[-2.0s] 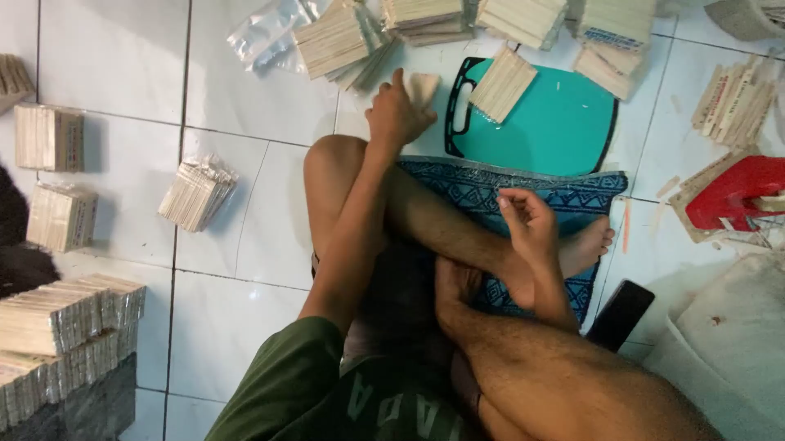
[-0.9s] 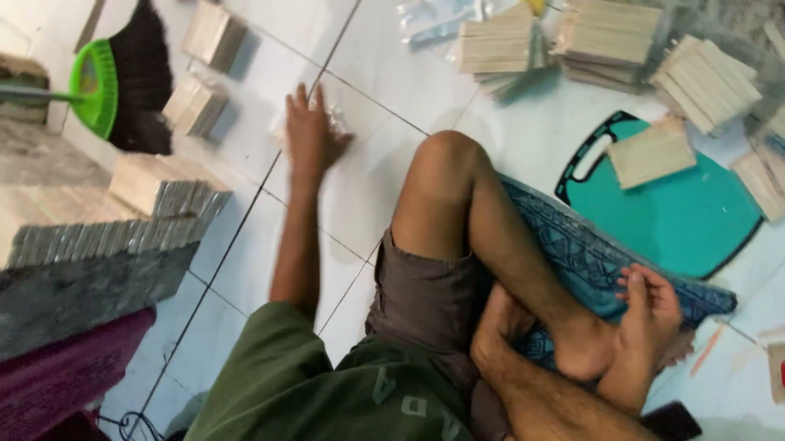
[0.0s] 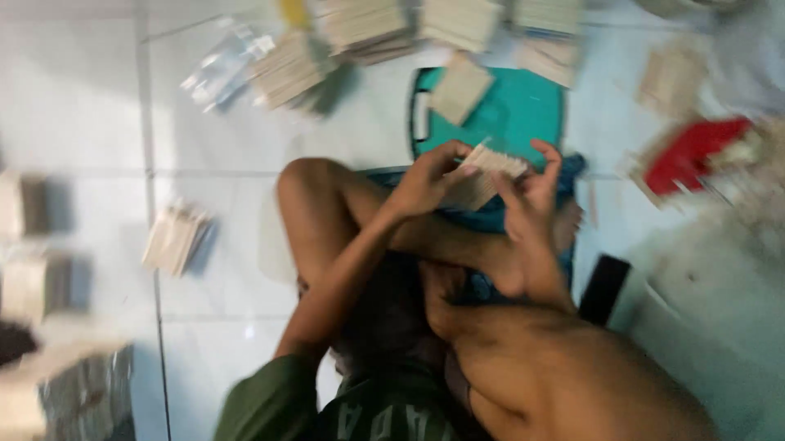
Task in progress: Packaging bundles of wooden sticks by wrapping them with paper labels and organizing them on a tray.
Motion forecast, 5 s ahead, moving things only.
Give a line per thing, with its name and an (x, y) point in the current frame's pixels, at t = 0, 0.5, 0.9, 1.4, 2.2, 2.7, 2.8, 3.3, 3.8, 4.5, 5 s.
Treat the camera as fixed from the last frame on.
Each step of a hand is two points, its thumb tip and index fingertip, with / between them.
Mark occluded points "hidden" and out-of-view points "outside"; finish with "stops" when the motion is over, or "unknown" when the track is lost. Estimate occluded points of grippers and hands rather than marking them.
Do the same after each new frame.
plastic-wrapped pack of wooden sticks: (486, 175) (504, 181) (493, 185) (500, 192) (504, 191) (520, 196) (521, 201) (523, 198) (508, 208) (509, 176) (507, 175)
left hand: (473, 171)/(475, 163) (482, 163)/(480, 154) (480, 167)/(484, 159) (481, 178)/(481, 161) (476, 160)/(496, 159) (493, 191)/(498, 182) (492, 194)/(502, 184) (494, 189)/(499, 181) (486, 192)/(486, 186) (501, 175)/(499, 171) (493, 174)/(507, 167)
right hand: (496, 174)/(535, 147) (520, 176)/(533, 173) (514, 177)/(517, 176) (515, 185)/(520, 175) (523, 189)/(512, 190) (662, 185)/(678, 179) (747, 194)/(761, 191) (741, 189)/(740, 185) (616, 193)/(604, 200) (499, 182)/(498, 185) (498, 179)/(494, 188)

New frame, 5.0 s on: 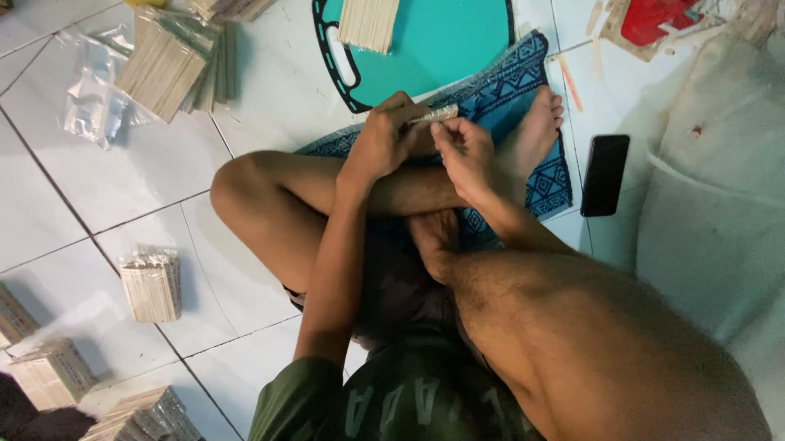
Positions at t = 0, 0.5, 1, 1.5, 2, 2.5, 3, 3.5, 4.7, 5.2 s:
plastic-wrapped pack of wooden sticks: (428, 126) (420, 145) (346, 50) (306, 24) stops
plastic-wrapped pack of wooden sticks: (150, 289) (150, 289) (156, 299) (228, 206) (422, 131) (417, 130) (417, 135) (417, 133) (440, 132) (431, 140)
left hand: (420, 125)/(431, 113) (423, 149)/(412, 121) (189, 289)/(119, 275) (229, 206)/(194, 186) (408, 101)/(388, 89) (405, 107)/(402, 97) (398, 120)/(400, 110) (398, 116)/(402, 113) (423, 125)/(422, 117) (417, 129)/(424, 94)
right hand: (434, 125)/(434, 135) (440, 155)/(448, 145) (388, 62)/(393, 69) (398, 115)/(398, 86) (437, 101)/(463, 96) (440, 103)/(444, 97) (439, 113)/(436, 109) (451, 111)/(440, 116) (662, 40)/(661, 37) (510, 98)/(509, 107)

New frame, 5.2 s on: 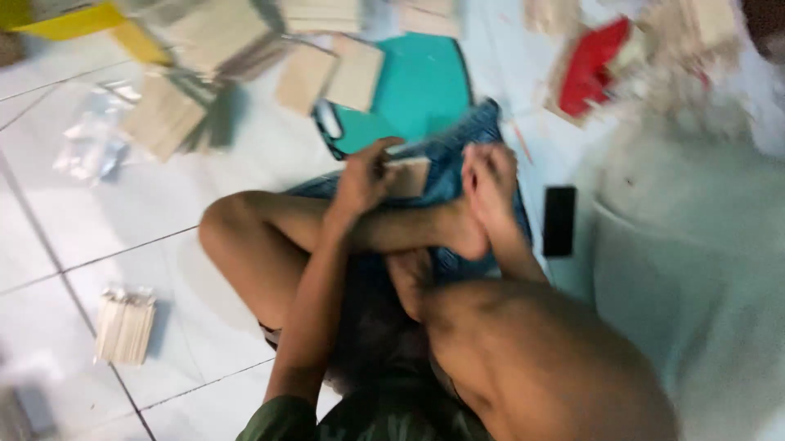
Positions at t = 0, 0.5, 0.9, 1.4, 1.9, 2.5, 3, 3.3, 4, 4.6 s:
plastic-wrapped pack of wooden sticks: (406, 178) (393, 162) (394, 159) (395, 163) (359, 75) (345, 64) stops
plastic-wrapped pack of wooden sticks: (125, 327) (125, 327) (125, 327) (125, 327) (125, 327) (113, 324) (61, 328) (313, 173) (383, 157) (391, 165)
left hand: (391, 168)/(397, 137) (386, 158)/(389, 137) (386, 156)/(395, 145) (385, 163)/(386, 148) (188, 218)/(128, 205) (131, 309)/(91, 309) (82, 312)/(67, 304) (322, 171)/(305, 135) (369, 137)/(360, 132) (378, 150)/(374, 143)
right hand: (473, 141)/(473, 148) (400, 158)/(400, 162) (397, 160)/(397, 166) (399, 169)/(418, 162) (371, 104)/(378, 109) (385, 128)/(387, 124) (389, 138)/(388, 133) (355, 165)/(364, 122) (403, 142)/(412, 128) (416, 146)/(420, 141)

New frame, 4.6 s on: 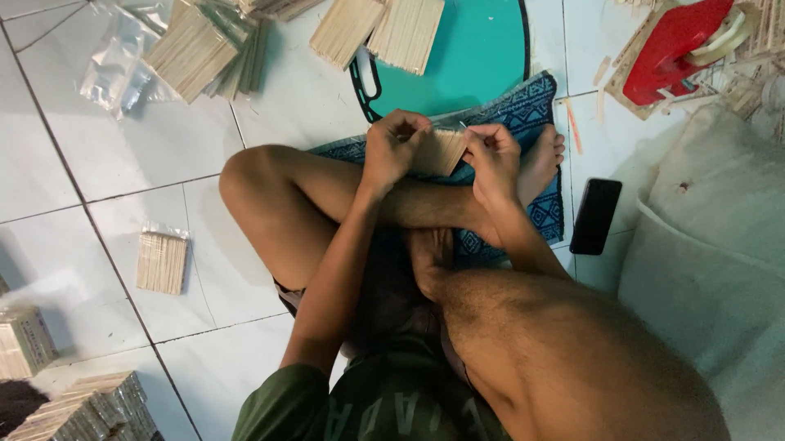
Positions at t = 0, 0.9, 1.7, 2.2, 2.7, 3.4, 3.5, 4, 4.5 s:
plastic-wrapped pack of wooden sticks: (439, 149) (438, 154) (456, 155) (457, 149) (449, 147) (435, 136) (436, 135) (431, 134) (423, 48)
left hand: (427, 131)/(424, 123) (431, 137)/(431, 122) (439, 151)/(443, 141) (435, 149)/(439, 140) (434, 146)/(444, 105) (429, 133)/(442, 121) (429, 132)/(441, 120) (423, 138)/(427, 124) (220, 174)/(187, 168)
right hand: (467, 132)/(471, 128) (467, 139)/(456, 146) (698, 68)/(689, 68) (654, 96)/(653, 93) (494, 126)/(497, 131) (439, 139)/(439, 143) (439, 137)/(439, 143) (436, 147)/(456, 134) (435, 74)/(435, 82)

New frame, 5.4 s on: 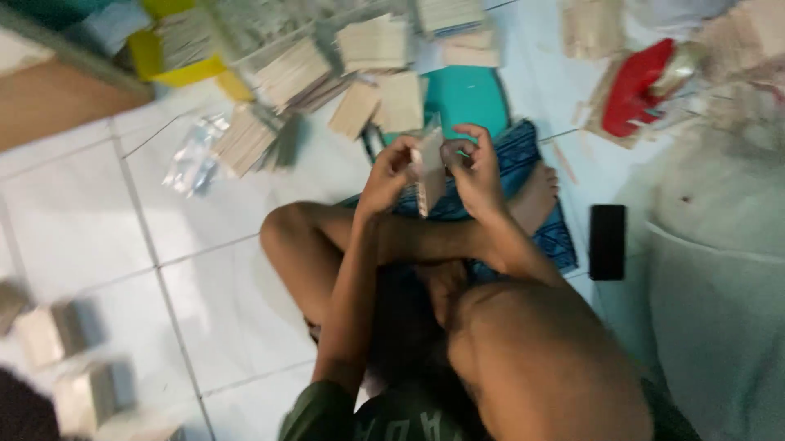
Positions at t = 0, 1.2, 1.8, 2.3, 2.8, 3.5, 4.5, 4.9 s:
left hand: (421, 167)/(419, 150) (419, 159)/(419, 156) (420, 169)/(428, 162) (414, 167)/(420, 157) (421, 171)/(421, 162) (404, 170)/(409, 160) (416, 171)/(421, 163) (416, 172)/(422, 163)
right hand: (447, 150)/(457, 130) (453, 157)/(456, 155) (453, 165)/(448, 160) (455, 163)/(446, 168) (671, 100)/(667, 92) (588, 126)/(592, 124) (431, 174)/(432, 178) (431, 180)/(431, 184)

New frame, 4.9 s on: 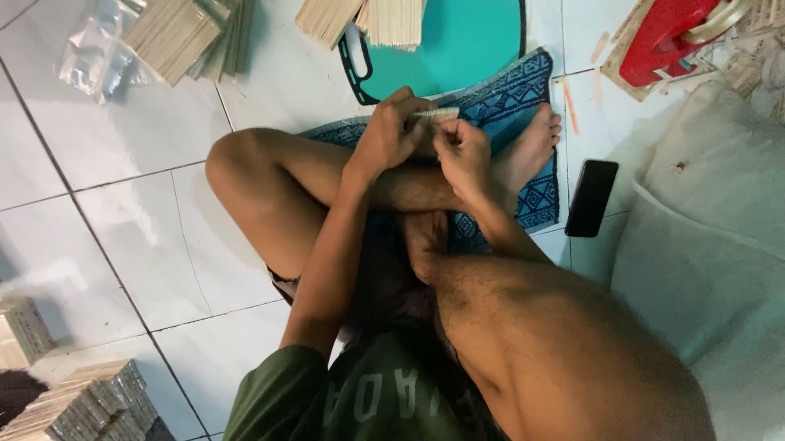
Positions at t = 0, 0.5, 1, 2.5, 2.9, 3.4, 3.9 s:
plastic-wrapped pack of wooden sticks: hidden hidden hidden (380, 25) (360, 74) (404, 97) (448, 72)
plastic-wrapped pack of wooden sticks: (395, 22) (395, 22) outside (460, 37) (419, 15) stops
plastic-wrapped pack of wooden sticks: (430, 125) (429, 126) (480, 20) (488, 17) stops
plastic-wrapped pack of wooden sticks: hidden hidden hidden (372, 36) (350, 79) (394, 101) (367, 29)
left hand: (425, 119)/(435, 109) (427, 130)/(418, 101) (437, 15)/outside (391, 52)/outside (370, 72)/(329, 28) (411, 81)/(380, 46) (389, 5)/outside
right hand: (436, 129)/(436, 133) (443, 142)/(452, 127) (495, 31)/(502, 30) (443, 56)/(473, 16) (400, 45)/(407, 21) (405, 99)/(409, 65) (448, 96)/(462, 54)

